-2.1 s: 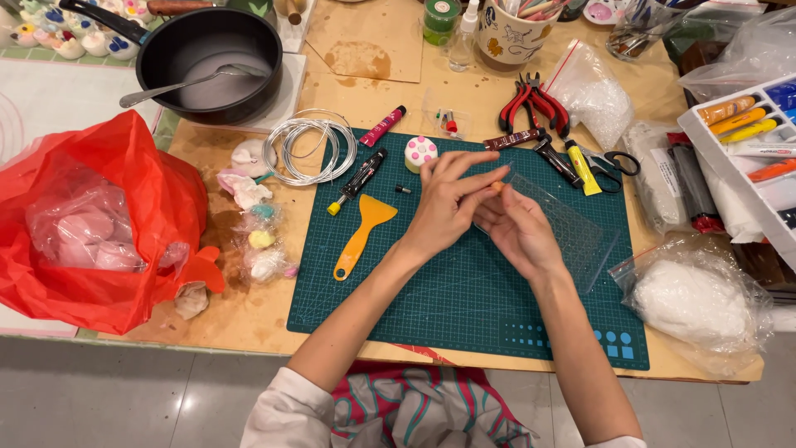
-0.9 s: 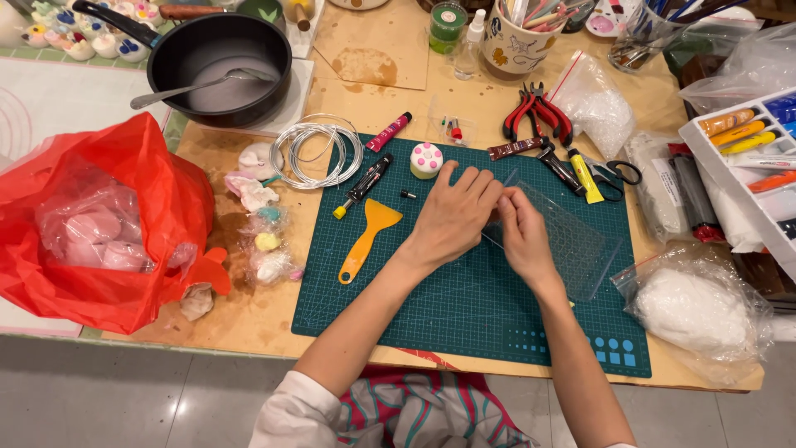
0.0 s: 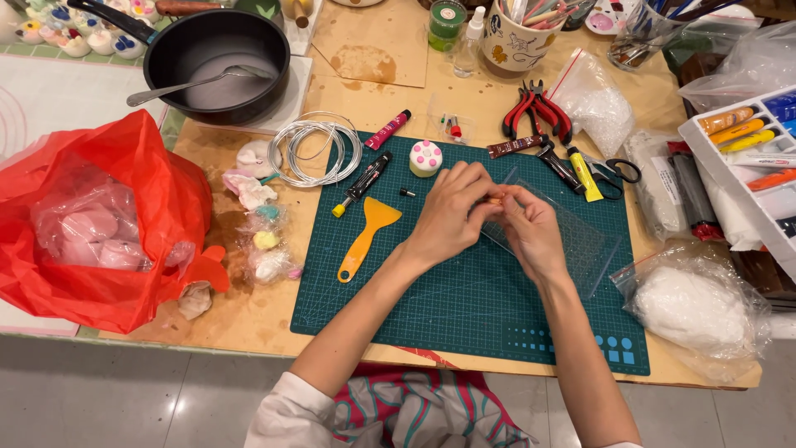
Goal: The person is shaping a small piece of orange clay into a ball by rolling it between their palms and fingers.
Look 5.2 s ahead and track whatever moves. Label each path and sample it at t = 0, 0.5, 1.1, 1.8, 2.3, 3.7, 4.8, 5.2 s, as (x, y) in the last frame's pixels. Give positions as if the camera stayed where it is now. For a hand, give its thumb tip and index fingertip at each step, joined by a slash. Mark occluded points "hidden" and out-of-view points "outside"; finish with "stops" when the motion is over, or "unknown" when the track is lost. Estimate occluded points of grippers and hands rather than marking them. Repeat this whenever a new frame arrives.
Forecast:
small orange clay ball: (495, 199) (493, 195) hidden hidden (481, 193) hidden hidden (547, 240)
small orange clay piece: hidden hidden hidden (522, 193) (524, 192) (523, 195) (561, 189) (543, 191)
left hand: (499, 207)/(494, 198) (495, 199)/(494, 191) (497, 217)/(499, 202) (482, 192)/(486, 191) (477, 193)/(486, 190) (522, 233)/(535, 215) (559, 287)/(573, 241) (544, 252)/(544, 233)
right hand: (509, 196)/(492, 189) (506, 198)/(487, 196) (499, 206)/(483, 215) (528, 194)/(518, 198) (536, 192)/(521, 195) (576, 187)/(526, 199) (636, 192)/(568, 191) (618, 194)/(547, 193)

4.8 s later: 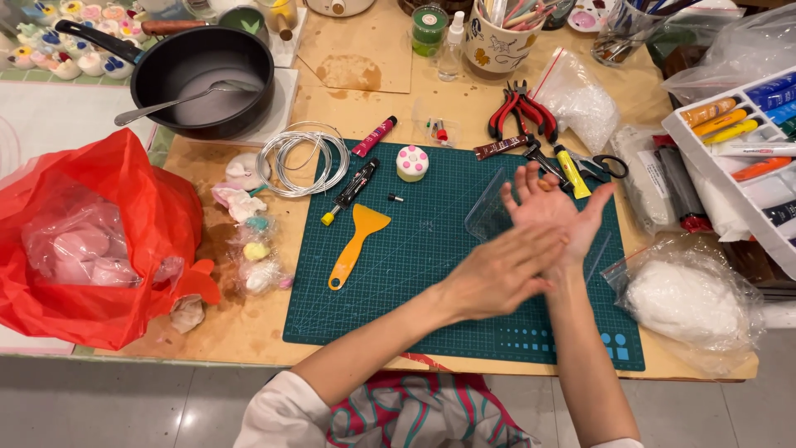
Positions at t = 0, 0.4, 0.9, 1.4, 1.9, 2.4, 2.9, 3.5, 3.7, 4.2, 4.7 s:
small orange clay piece: (545, 184) (527, 187) (533, 188) (552, 186) (560, 181) hidden hidden (550, 186) (529, 188) (543, 185) (532, 186)
left hand: (546, 282)/(557, 236) (530, 248)/(529, 229) (561, 283)/(570, 229) (541, 267)/(543, 213) (551, 279)/(559, 236) (541, 249)/(551, 223) (537, 244)/(527, 184) (557, 306)/(573, 231) (560, 294)/(569, 217) (555, 297)/(564, 229) (554, 294)/(561, 238)
right hand: (618, 183)/(551, 186) (601, 187)/(531, 189) (609, 189)/(546, 191) (628, 188)/(561, 187) (630, 191)/(566, 184) (619, 187)/(542, 184) (558, 172)/(523, 177) (614, 183)/(558, 189) (602, 187)/(540, 193) (621, 186)/(553, 188) (616, 187)/(548, 190)

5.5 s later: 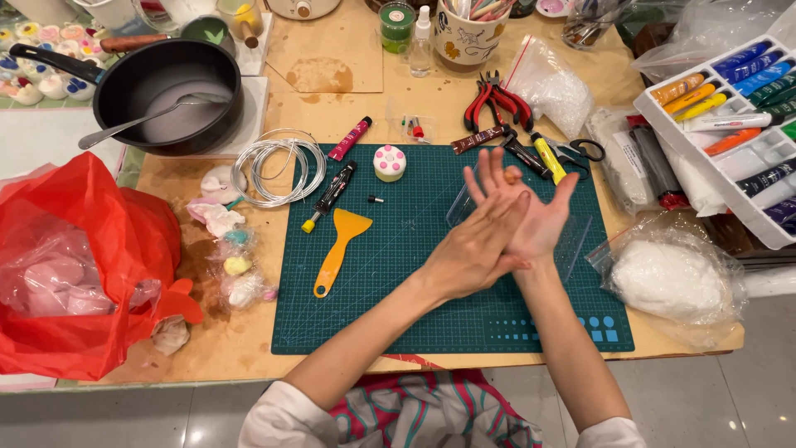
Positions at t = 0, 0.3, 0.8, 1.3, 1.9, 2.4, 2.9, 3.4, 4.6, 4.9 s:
small orange clay piece: (510, 177) (509, 178) (533, 173) (533, 175) (513, 177) stops
left hand: (532, 274)/(529, 210) (534, 279)/(530, 208) (529, 283)/(523, 205) (542, 296)/(541, 226) (522, 257)/(512, 198) (538, 290)/(546, 226) (525, 264)/(525, 207) (535, 285)/(545, 230) (522, 263)/(525, 205) (521, 260)/(522, 201)
right hand: (587, 172)/(525, 180) (586, 172)/(523, 180) (603, 171)/(541, 174) (601, 174)/(541, 175) (580, 169)/(522, 178) stops

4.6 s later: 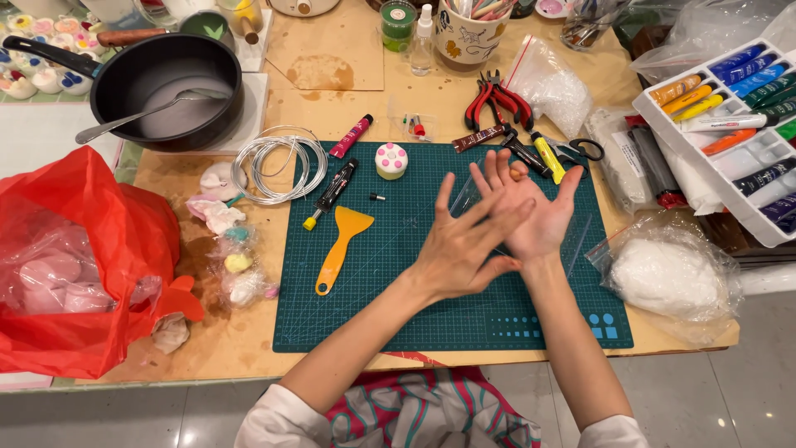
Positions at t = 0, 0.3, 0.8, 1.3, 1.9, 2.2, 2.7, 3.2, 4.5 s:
small orange clay piece: (516, 173) (513, 173) (501, 177) (516, 175) (522, 171) (516, 173) (522, 175) (511, 176) hidden
left hand: (524, 260)/(528, 203) (523, 257)/(525, 198) (531, 263)/(537, 212) (529, 273)/(534, 217) (524, 266)/(529, 211) (529, 266)/(530, 210) (536, 289)/(547, 234) (532, 271)/(533, 218) (400, 186)/(382, 112)
right hand: (585, 166)/(525, 176) (589, 166)/(522, 177) (581, 170)/(510, 180) (587, 167)/(524, 177) (592, 168)/(531, 174) (585, 168)/(526, 177) (590, 169)/(532, 175) (581, 169)/(522, 178) (557, 158)/(532, 175)

